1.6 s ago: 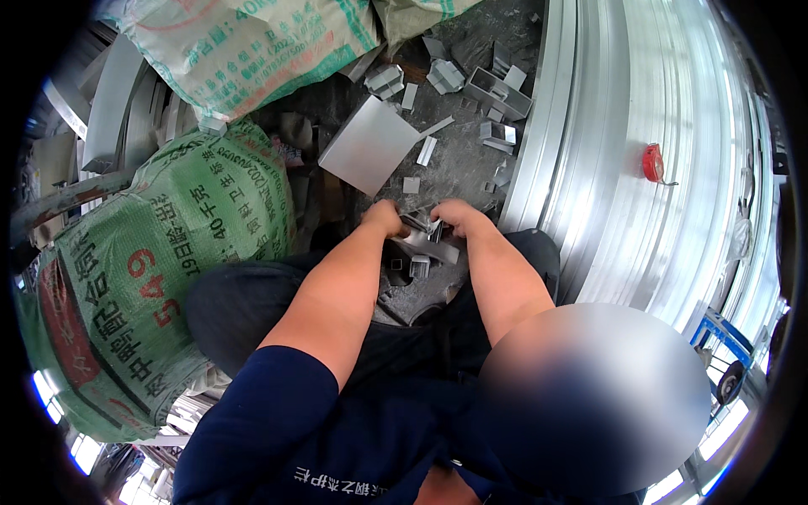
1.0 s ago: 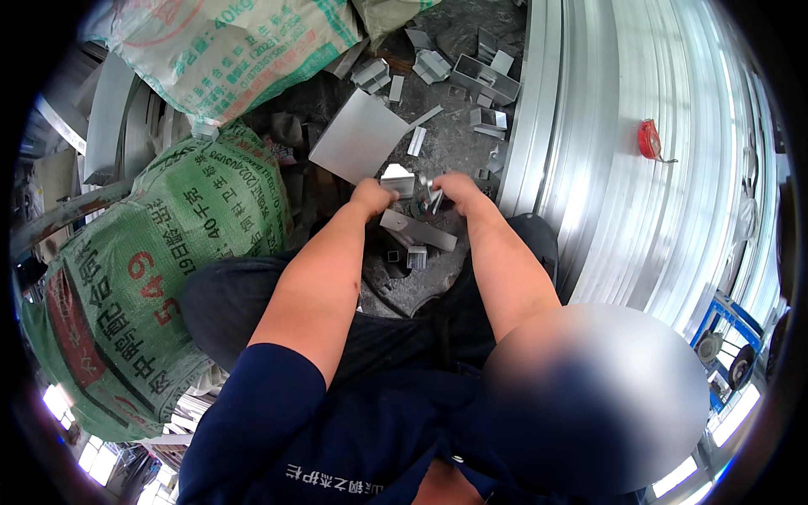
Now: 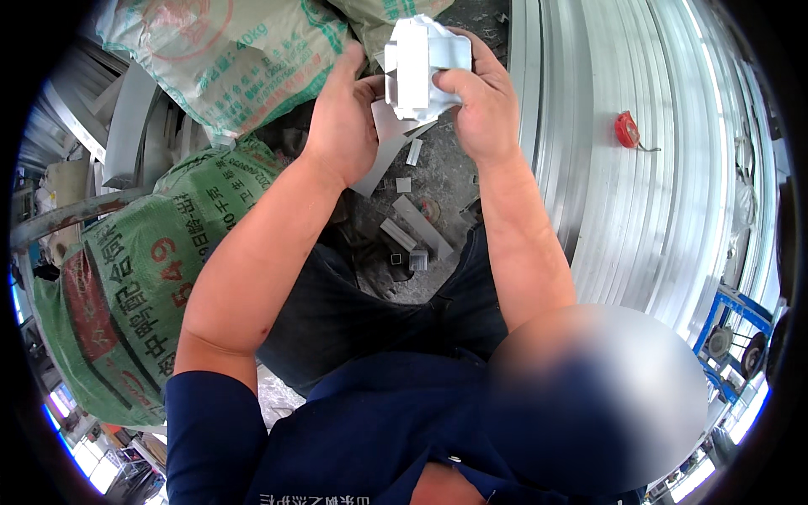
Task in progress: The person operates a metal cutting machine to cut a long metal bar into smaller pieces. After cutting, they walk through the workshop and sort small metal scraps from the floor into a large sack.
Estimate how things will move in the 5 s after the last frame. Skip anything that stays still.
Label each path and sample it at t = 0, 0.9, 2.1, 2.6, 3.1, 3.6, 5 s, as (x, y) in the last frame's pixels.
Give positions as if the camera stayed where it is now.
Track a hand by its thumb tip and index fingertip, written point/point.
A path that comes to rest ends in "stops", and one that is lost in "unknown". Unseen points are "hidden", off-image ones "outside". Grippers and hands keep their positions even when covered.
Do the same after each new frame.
bunch of folded aluminium brackets: (423, 67) (439, 40) (413, 28) (397, 5) outside outside hidden
bunch of flat aluminium strips: (420, 226) (420, 226) hidden (387, 248) (455, 53) hidden hidden
open white woven sack with green stripe: (385, 15) (385, 15) (385, 15) (385, 15) (385, 15) (385, 15) outside
left hand: (375, 64)/(413, 70) outside (132, 34)/outside (171, 3)/outside (154, 47)/outside (148, 45)/outside unknown
right hand: (442, 76)/(430, 37) (474, 202)/(464, 186) (388, 248)/(388, 225) (403, 241)/(410, 232) (537, 39)/(540, 49) unknown

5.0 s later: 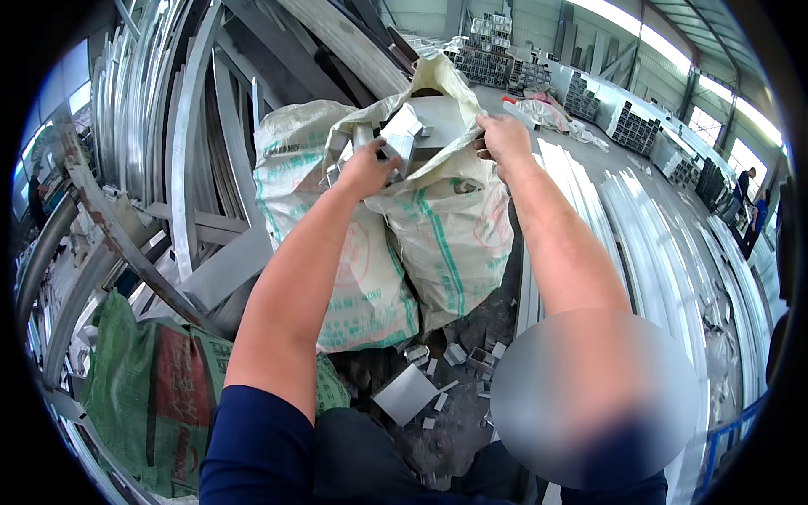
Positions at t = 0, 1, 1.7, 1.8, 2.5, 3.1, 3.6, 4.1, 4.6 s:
bunch of folded aluminium brackets: (399, 134) (362, 135) stops
large square aluminium plate: (405, 394) (405, 394) (405, 394) (405, 394) (405, 394) (405, 394) (397, 392) (505, 346) (394, 43)
wide rectangular aluminium tube offcut: (482, 360) (482, 360) (482, 360) (482, 360) (486, 360) (443, 378) (411, 398) (506, 321) (347, 12)
open white woven sack with green stripe: (444, 215) (433, 203) (441, 225) (446, 235) (446, 243) stops
left hand: (399, 161)/(382, 144) (365, 149)/(371, 175) (317, 100)/(322, 104) (312, 99)/(324, 94) (346, 224)/(340, 203) (345, 227)/(337, 207) (343, 225)/(342, 207) (345, 232)/(340, 213) (352, 231)/(345, 214)
right hand: (478, 116)/(474, 125) (486, 134)/(482, 140) (486, 109)/(474, 113) (500, 157)/(487, 159) (490, 376)/(500, 354) (448, 384)/(451, 381) (419, 401)/(429, 381) (531, 357)/(551, 328) outside

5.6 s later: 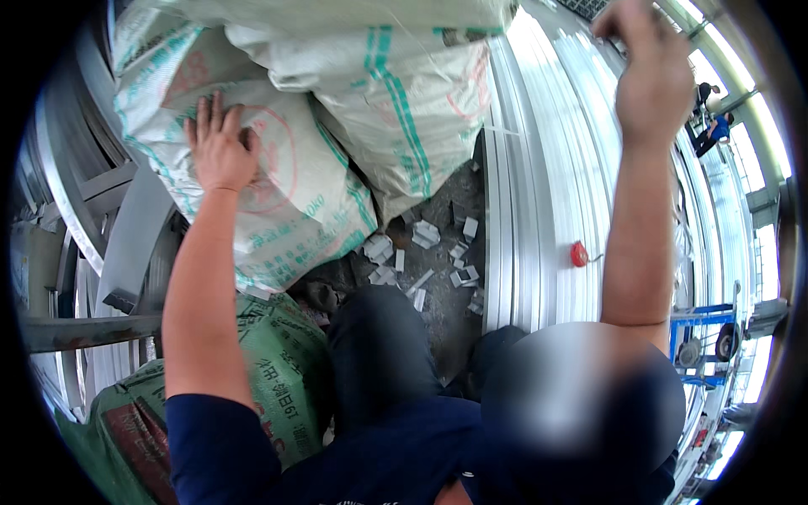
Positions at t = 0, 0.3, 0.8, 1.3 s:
ridged aluminium bracket: (425, 234) (425, 234) (425, 241) (394, 282)
left hand: (249, 127)/(241, 103) (245, 121)/(242, 95) (235, 122)/(235, 95) (224, 128)/(218, 102)
right hand: (609, 8)/(605, 3) (472, 222)/(487, 209) (448, 226)/(462, 214) (475, 182)/(484, 169)

